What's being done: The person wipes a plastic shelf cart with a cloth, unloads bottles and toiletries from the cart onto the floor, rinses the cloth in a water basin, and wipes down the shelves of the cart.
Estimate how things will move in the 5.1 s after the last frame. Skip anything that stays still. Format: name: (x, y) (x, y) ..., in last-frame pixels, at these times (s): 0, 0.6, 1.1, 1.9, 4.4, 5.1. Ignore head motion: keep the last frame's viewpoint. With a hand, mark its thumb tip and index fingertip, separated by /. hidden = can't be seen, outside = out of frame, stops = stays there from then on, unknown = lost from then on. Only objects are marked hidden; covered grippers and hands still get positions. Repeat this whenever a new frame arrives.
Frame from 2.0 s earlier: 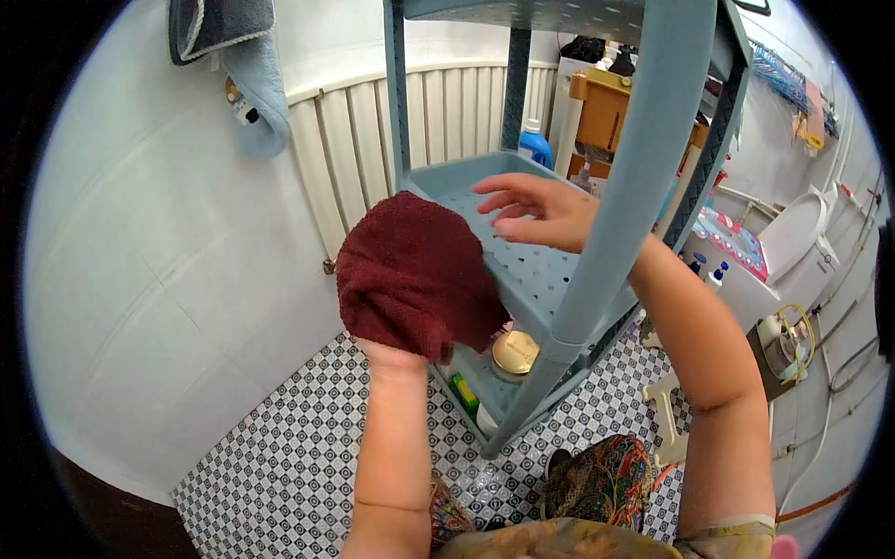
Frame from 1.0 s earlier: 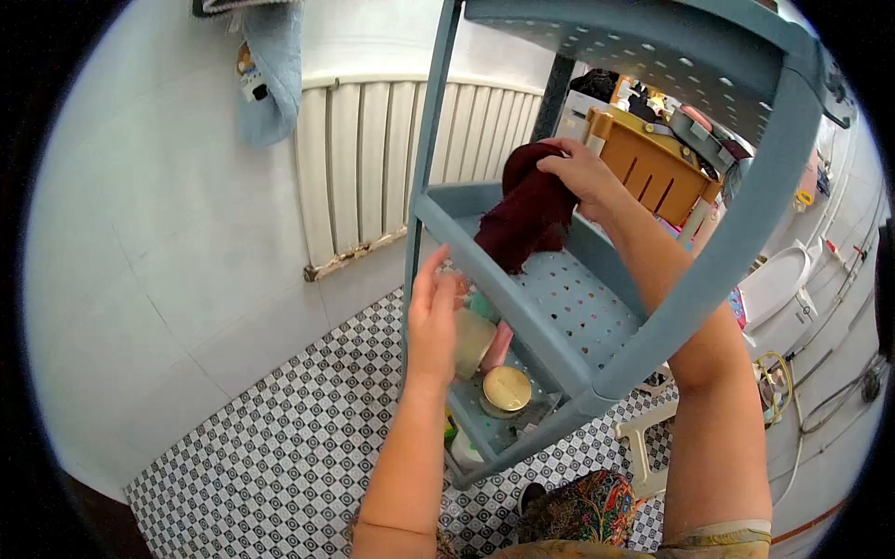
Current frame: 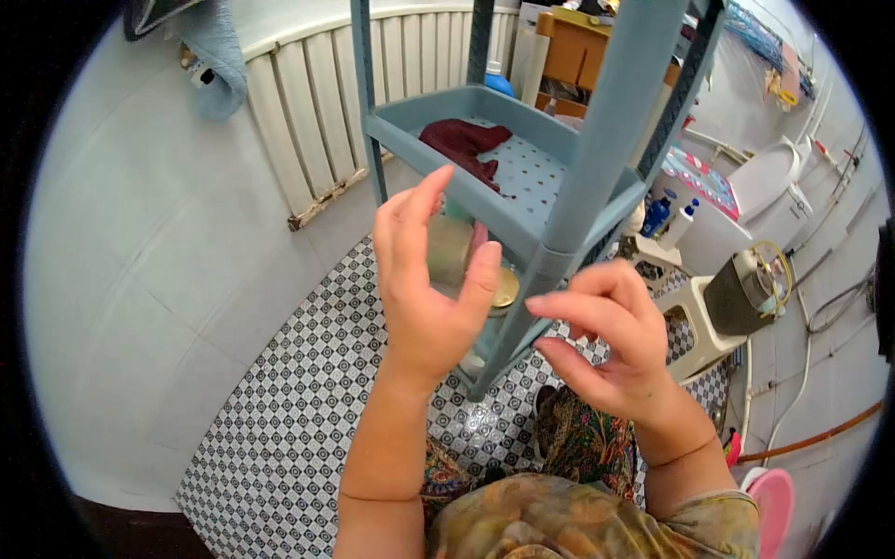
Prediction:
left hand: (490, 250)/(450, 177) (575, 302)/(586, 236) (661, 345)/(688, 290) (603, 346)/(602, 336) unknown
right hand: (550, 343)/(545, 302) (564, 375)/(577, 363) (677, 393)/(689, 388) unknown

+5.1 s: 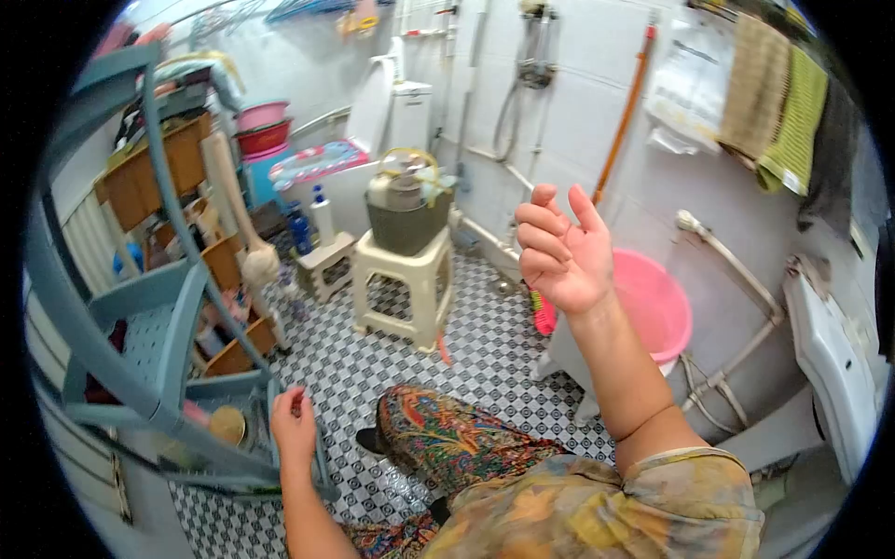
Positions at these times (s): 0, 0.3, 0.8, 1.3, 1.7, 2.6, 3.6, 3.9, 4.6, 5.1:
dark red cloth: (106, 363) (106, 363) (106, 363) (106, 363) (106, 363) (106, 363) (105, 378) (56, 365) (93, 319) (68, 348)
left hand: (304, 401)/(300, 390) (304, 410)/(299, 399) (354, 361)/(350, 344) (350, 347)/(348, 341) (331, 346)/(332, 348) (241, 391)/(252, 394) (229, 436)/(216, 428) (230, 437)/(221, 432) (229, 438)/(223, 441) (236, 432)/(231, 435)
right hand: (577, 187)/(555, 193) (484, 203)/(446, 209) (393, 240)/(338, 273) (393, 259)/(335, 295) (414, 255)/(366, 282) (326, 296)/(313, 288) (94, 382)/(78, 376) unknown

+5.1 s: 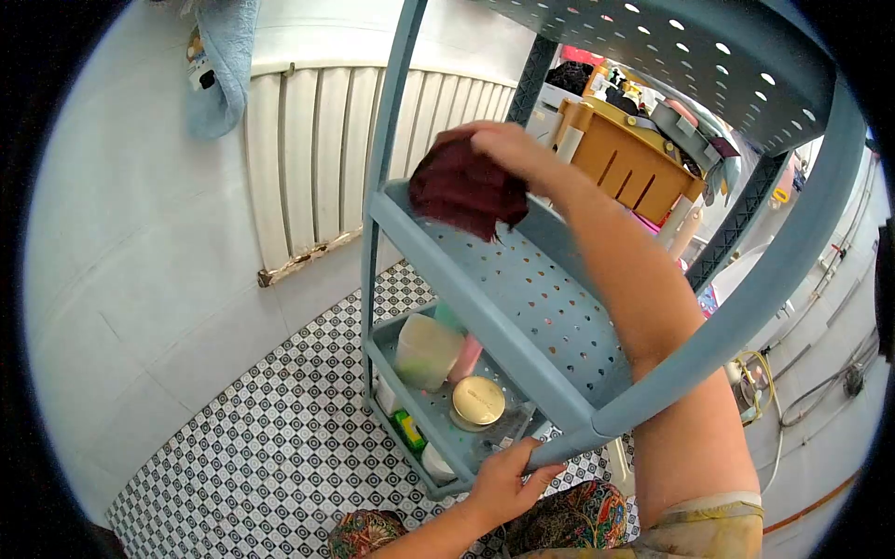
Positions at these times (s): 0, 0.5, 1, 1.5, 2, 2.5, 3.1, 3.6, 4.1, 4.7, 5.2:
dark red cloth: (466, 187) (511, 240) (501, 259) (500, 258) (512, 272) (515, 264) (500, 254) (506, 257) (515, 247) (509, 258) (499, 254)
right hand: (473, 154)/(453, 149) (513, 161)/(513, 163) (487, 229)/(480, 209) (469, 221)/(493, 208) (506, 239)/(520, 240) (517, 230)/(499, 218) (503, 212)/(501, 208) (492, 211)/(496, 205) (527, 167)/(540, 166) (476, 230)/(486, 204) (496, 209)/(484, 202)

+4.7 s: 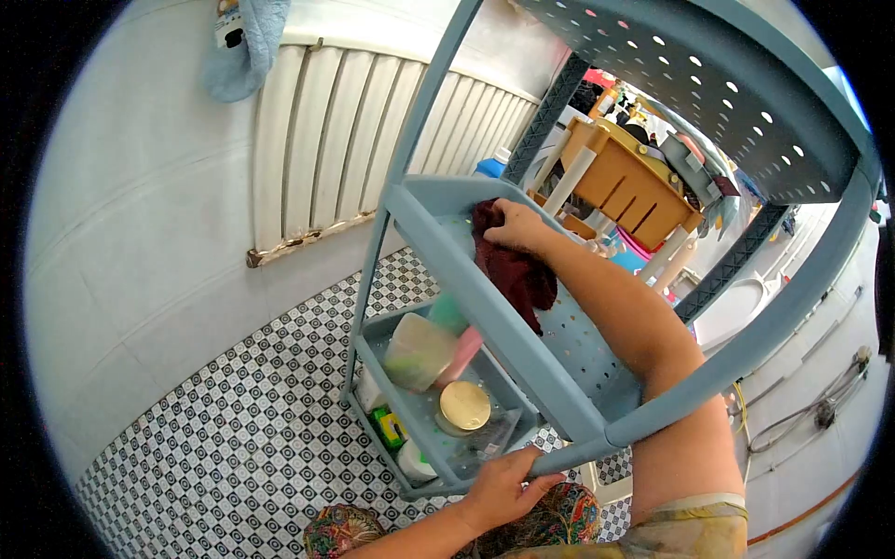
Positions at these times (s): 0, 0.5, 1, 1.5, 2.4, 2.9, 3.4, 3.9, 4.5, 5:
dark red cloth: (515, 268) (509, 264) (507, 263) (506, 285) (714, 344) (605, 487) (535, 531) (478, 451) (460, 329) (479, 384)
left hand: (559, 478)/(542, 467) (559, 479)/(542, 469) (558, 478)/(541, 470) (561, 478)/(540, 469) (535, 478)/(521, 450) (573, 522)/(585, 499) (552, 522)/(558, 494) (512, 433)/(509, 404) (496, 272)/(498, 276) (491, 228)/(496, 230)
right hand: (485, 236)/(496, 212) (511, 218)/(499, 210) (500, 221)/(499, 209) (441, 232)/(417, 221) (745, 309)/(733, 286) (656, 475)/(648, 460) (625, 527)/(627, 508) (543, 476)/(537, 442) (536, 476)/(543, 461) (534, 478)/(542, 463)

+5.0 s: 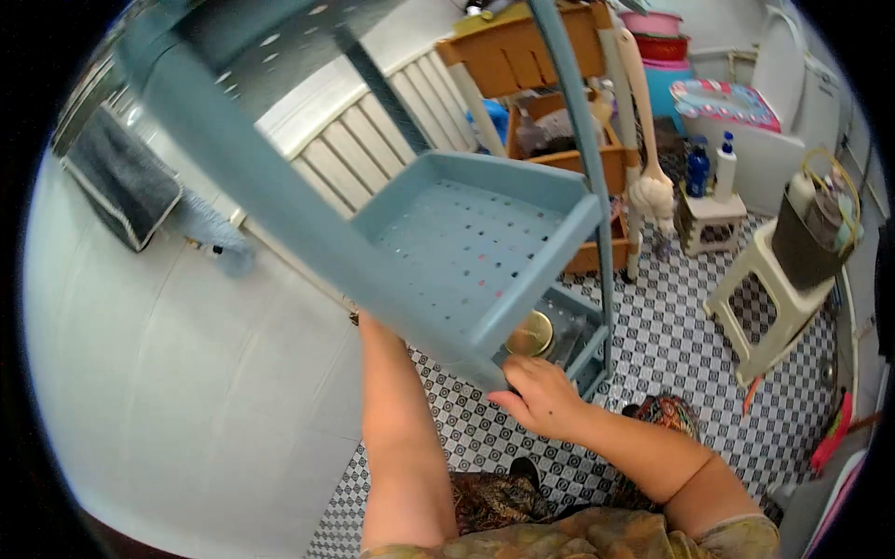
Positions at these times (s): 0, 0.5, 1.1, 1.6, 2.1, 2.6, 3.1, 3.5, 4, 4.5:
dark red cloth: (409, 340) (435, 372) (405, 409) (506, 388) (470, 343) (445, 327) (514, 376) (491, 358) (448, 326) (498, 369)
left hand: (369, 234)/(389, 222) (423, 324)/(436, 303) (390, 397)/(401, 382) (514, 379)/(497, 366) (489, 345)/(481, 340) (445, 317)/(434, 316) (522, 373)/(514, 369) (498, 357)/(492, 353) (459, 322)/(454, 319) (504, 365)/(497, 358)
right hand: (492, 399)/(509, 382) (496, 398)/(511, 380) (495, 396)/(505, 378) (498, 392)/(493, 368) (512, 385)/(508, 373) (514, 391)/(514, 379) (503, 389)/(505, 370) (510, 389)/(509, 374) (510, 390)/(513, 378) (502, 389)/(504, 372)

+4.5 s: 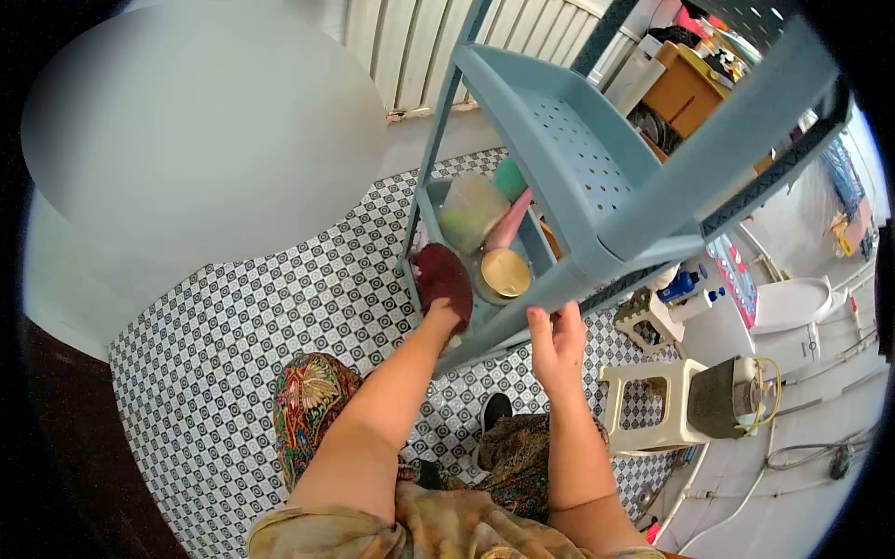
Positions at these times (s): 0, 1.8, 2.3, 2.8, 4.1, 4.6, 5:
dark red cloth: (442, 279) hidden hidden hidden (530, 399) (539, 351) (586, 325)
right hand: (533, 310)/(536, 295) (535, 337)/(548, 299) (544, 334)/(566, 299) (546, 338)/(562, 307) (559, 386)/(543, 374) (532, 354)/(541, 341) (563, 337)/(577, 323)

